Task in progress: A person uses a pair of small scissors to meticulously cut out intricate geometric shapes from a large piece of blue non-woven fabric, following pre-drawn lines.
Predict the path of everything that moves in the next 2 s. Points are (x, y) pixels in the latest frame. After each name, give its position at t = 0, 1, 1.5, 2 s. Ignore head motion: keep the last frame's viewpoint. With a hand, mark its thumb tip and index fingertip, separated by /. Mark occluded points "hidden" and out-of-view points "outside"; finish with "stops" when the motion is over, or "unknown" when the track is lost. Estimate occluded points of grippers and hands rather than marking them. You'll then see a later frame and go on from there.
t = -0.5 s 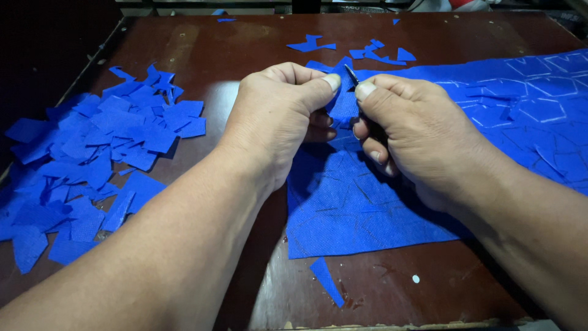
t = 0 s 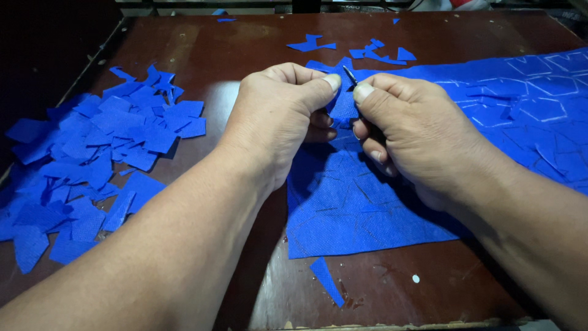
small black scissors: (360, 99) (377, 113) (373, 117) (390, 115)
small blue fabric piece: (342, 92) (335, 87) (333, 88) (290, 70)
left hand: (340, 77)/(328, 91) (327, 78)/(324, 84) (327, 90)/(326, 82) (300, 79)/(290, 60)
right hand: (357, 87)/(357, 114) (371, 74)/(346, 92) (366, 80)/(342, 95) (394, 70)/(363, 81)

